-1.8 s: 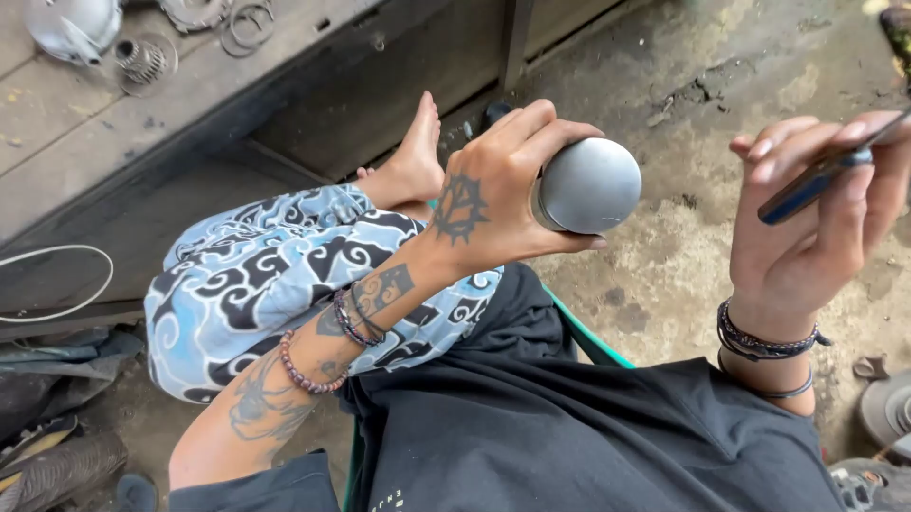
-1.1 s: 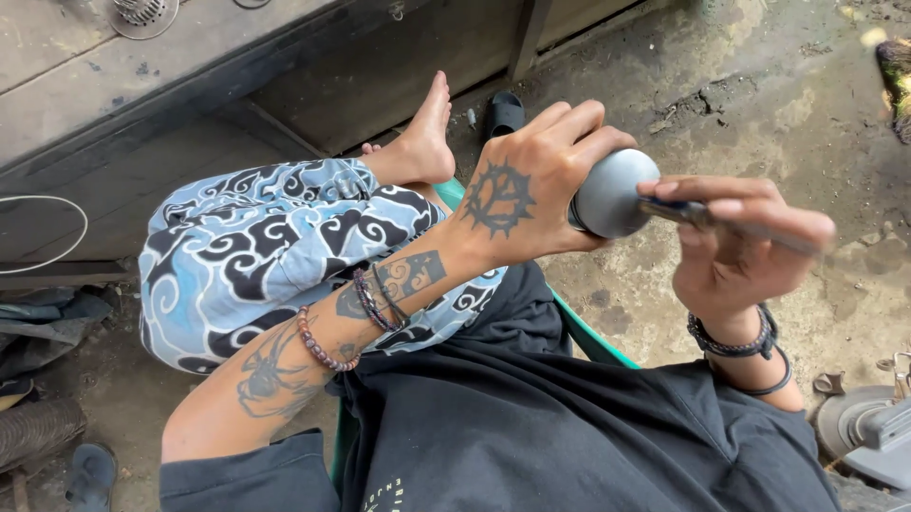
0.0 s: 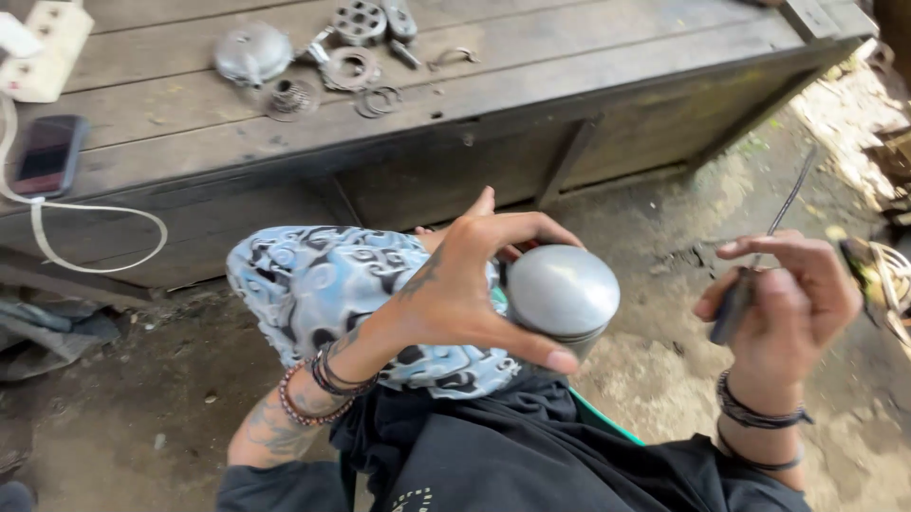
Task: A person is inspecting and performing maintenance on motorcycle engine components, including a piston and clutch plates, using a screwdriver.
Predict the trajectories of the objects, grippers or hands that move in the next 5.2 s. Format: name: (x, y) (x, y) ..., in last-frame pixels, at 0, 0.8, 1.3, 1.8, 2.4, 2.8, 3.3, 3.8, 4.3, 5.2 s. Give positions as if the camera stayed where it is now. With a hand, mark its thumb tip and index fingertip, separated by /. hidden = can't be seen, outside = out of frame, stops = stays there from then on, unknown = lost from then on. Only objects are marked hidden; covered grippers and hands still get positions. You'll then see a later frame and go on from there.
silver engine piston: (561, 299) outside (212, 386) (251, 369) (248, 345) (279, 330) (288, 328) (285, 324) (298, 321) (260, 207)
screwdriver with blue and amber handle: (756, 265) (501, 317) (494, 367) (510, 413) (496, 414) (498, 409) (495, 412) (488, 407) (492, 411) (569, 114)
left hand: (565, 356)/(582, 260) (364, 359)/(307, 271) (423, 362)/(378, 268) (429, 373)/(373, 276) (427, 344)/(344, 252) (433, 340)/(370, 264) (433, 340)/(374, 264) (438, 339)/(360, 254) (440, 340)/(364, 258) (265, 241)/(303, 223)
right hand: (766, 264)/(743, 253) (493, 351)/(495, 331) (455, 330)/(465, 318) (454, 369)/(450, 374) (440, 363)/(437, 365) (439, 353)/(453, 351) (442, 353)/(455, 359) (428, 356)/(444, 359) (429, 364)/(447, 369) (502, 85)/(506, 85)

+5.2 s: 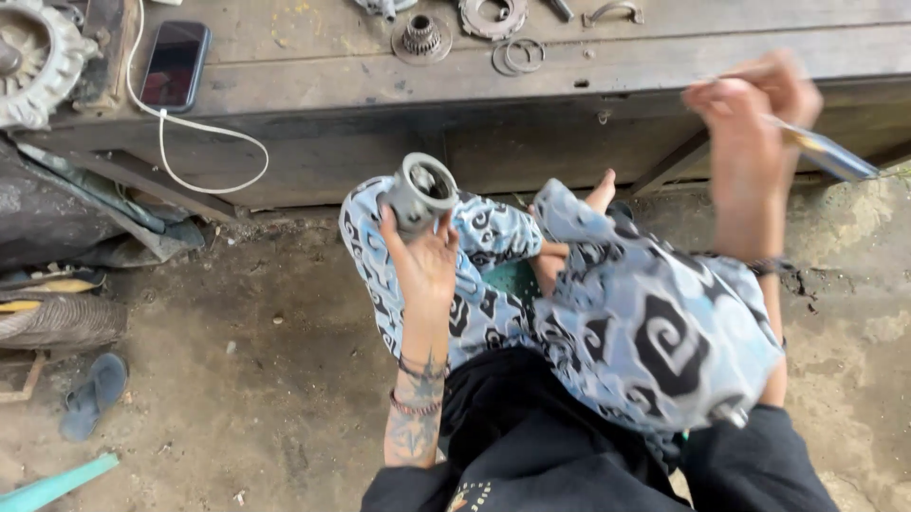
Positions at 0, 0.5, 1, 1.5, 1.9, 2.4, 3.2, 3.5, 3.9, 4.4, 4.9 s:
silver engine piston: (421, 193) (442, 130) (452, 33) (445, 18) stops
screwdriver with blue and amber handle: (800, 137) (645, 176) (583, 192) (593, 197) (603, 207) (603, 204) (660, 53) (642, 7) (641, 59) (674, 28) (655, 37)
stack of clutch plates: (492, 13) (492, 13) (492, 13) (492, 13) (491, 25) (491, 24) (527, 2) (537, 54) (555, 44) (580, 29) (572, 33)
left hand: (387, 210)/(419, 191) (458, 156)/(407, 121) (461, 74)/(440, 26) (496, 47)/(497, 11) (484, 54)/(482, 40) (486, 57)/(488, 41) (496, 13)/(510, 14) (500, 67)/(507, 66) (515, 51)/(516, 47) (527, 50)/(509, 73) (516, 50)/(512, 81)
right hand: (712, 81)/(720, 82) (501, 138)/(501, 133) (571, 169)/(577, 173) (582, 180)/(587, 184) (594, 191)/(596, 192) (594, 192)/(597, 193) (625, 33)/(616, 25) (589, 9)/(580, 4) (599, 48)/(609, 59) (624, 16)/(638, 35) (609, 27)/(633, 48)

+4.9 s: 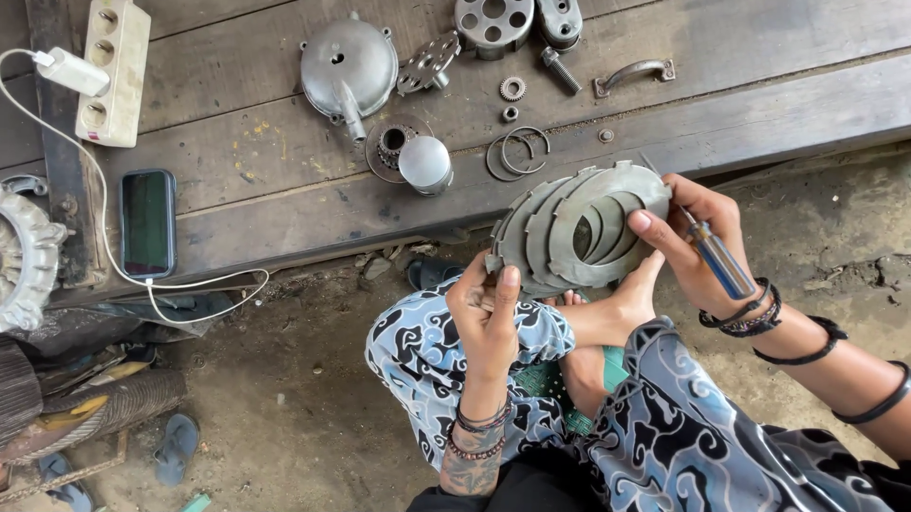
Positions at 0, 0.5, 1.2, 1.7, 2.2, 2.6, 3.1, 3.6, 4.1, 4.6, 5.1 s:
screwdriver with blue and amber handle: (697, 230) (704, 245) (750, 234) (742, 244) (747, 252) (642, 254) (673, 224) (733, 196) (729, 186) (723, 187) (722, 194)
stack of clutch plates: (584, 229) (580, 228) (661, 211) (651, 231) (713, 259) (728, 252) (744, 239) (803, 198) (791, 186) (774, 185) (768, 195)
clutch plate with brown friction pads: hidden hidden (499, 235) (469, 296) (491, 299) (504, 296) (516, 273) (529, 128) (532, 115) stops
left hand: (512, 267)/(512, 292) (479, 264)/(488, 291) (442, 256)/(462, 229) (469, 238)/(490, 233) (498, 246)/(511, 245) (485, 253)/(501, 241) (485, 238)/(488, 226) (499, 115)/(505, 108) (521, 108)/(515, 75) (516, 95)/(513, 83) (524, 91)/(523, 74)
right hand: (633, 214)/(667, 232) (642, 228)/(669, 245) (699, 209)/(686, 190) (692, 224)/(679, 206) (688, 238)/(671, 250) (673, 265)/(651, 252) (689, 239)/(670, 234) (739, 216)/(723, 195) (717, 192)/(716, 191) (740, 209)/(709, 190) (718, 193)/(707, 198)

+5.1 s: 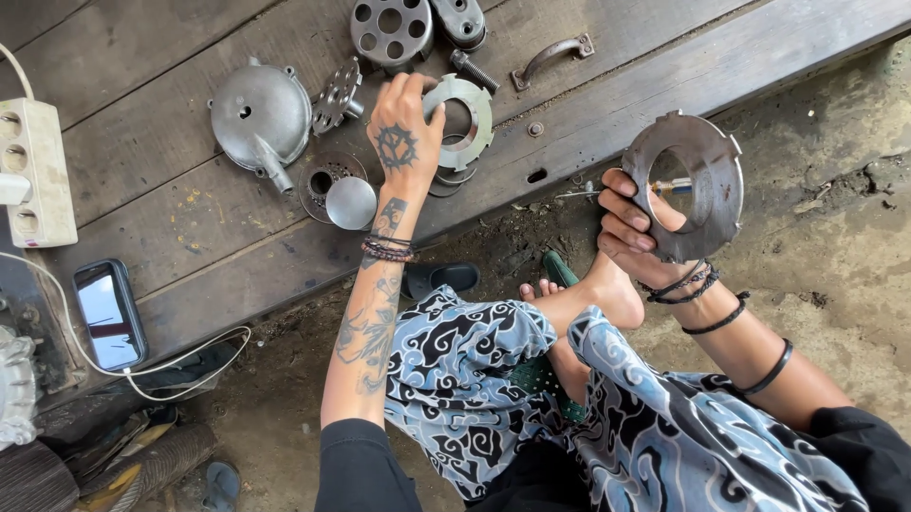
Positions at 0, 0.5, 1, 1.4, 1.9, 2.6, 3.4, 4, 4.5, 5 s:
screwdriver with blue and amber handle: (643, 188) (661, 211) (624, 247) (661, 244) (653, 364) (658, 343) (707, 212) (653, 161) (603, 138) (591, 119)
stack of clutch plates: (683, 186) (577, 237) (540, 255) (575, 236) (545, 329) (550, 306) (635, 163) (590, 126) (546, 118) (536, 117)
tabbed steel clutch plate: hidden hidden hidden hidden hidden (498, 231) (508, 167) (491, 175) (494, 126) (494, 126)
tabbed steel clutch plate: hidden hidden hidden (496, 269) (493, 268) (493, 222) (502, 134) (498, 128) (454, 200) (462, 231)
left hand: (438, 105)/(431, 89) (441, 235)/(452, 200) (483, 289)/(500, 261) (468, 289)/(477, 261) (458, 302)/(466, 266) (461, 258)/(471, 225) (486, 140)/(496, 128) (484, 170)/(454, 140) (438, 208)/(408, 168) (443, 249)/(414, 201)
right hand: (638, 188)/(630, 193) (606, 207)/(592, 204) (578, 226)/(584, 241) (615, 221)/(602, 218) (590, 374)/(563, 352) (612, 355)/(570, 329) (670, 176)/(661, 168) (616, 124)/(601, 125) (564, 109)/(555, 124) (553, 106)/(598, 108)

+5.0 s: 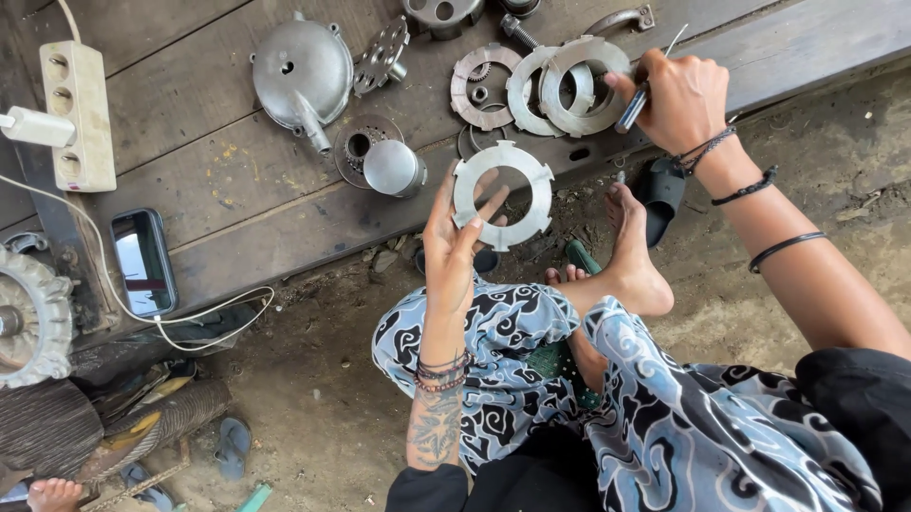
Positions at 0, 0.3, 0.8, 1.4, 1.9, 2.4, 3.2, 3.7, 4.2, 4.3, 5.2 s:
screwdriver with blue and amber handle: (643, 92) (722, 95) (650, 332) outside outside outside outside outside outside outside outside
tabbed steel clutch plate: (503, 196) (527, 223) (506, 335) outside outside outside outside outside outside outside outside
left hand: (482, 213)/(455, 162) (500, 243)/(492, 196) (474, 340)/(475, 277) outside/(411, 510) outside outside outside outside outside outside outside
right hand: (605, 75)/(651, 81) (691, 51)/(655, 53) (560, 293)/(541, 281) outside/(608, 510) outside outside outside outside outside outside outside

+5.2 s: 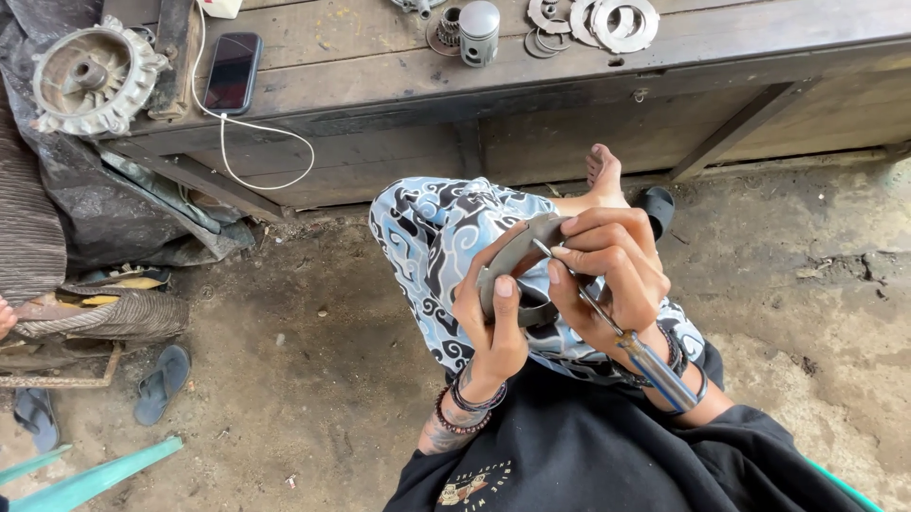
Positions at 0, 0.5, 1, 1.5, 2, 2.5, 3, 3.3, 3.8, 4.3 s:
screwdriver with blue and amber handle: (619, 331) (627, 337) (588, 333) (623, 325) (626, 332) (627, 332) (641, 324) (638, 332) (618, 334) (582, 300)
tabbed steel clutch plate: (532, 270) (534, 271) (532, 270) (534, 272) (539, 272) (541, 271) (551, 275) (541, 271) (534, 268) (541, 267)
left hand: (495, 274)/(517, 227) (491, 271)/(518, 227) (490, 276)/(517, 230) (494, 276)/(521, 230) (497, 275)/(524, 230) (500, 274)/(527, 229) (517, 278)/(544, 234) (502, 272)/(530, 224) (488, 268)/(521, 222) (497, 273)/(524, 229)
right hand: (553, 258)/(557, 253) (556, 257)/(563, 262) (537, 260)/(553, 255) (552, 257)/(557, 250) (554, 255)/(563, 254) (557, 254)/(567, 260) (572, 242)/(582, 244) (563, 258)/(570, 262) (549, 301)/(556, 261) (622, 268)/(602, 262)

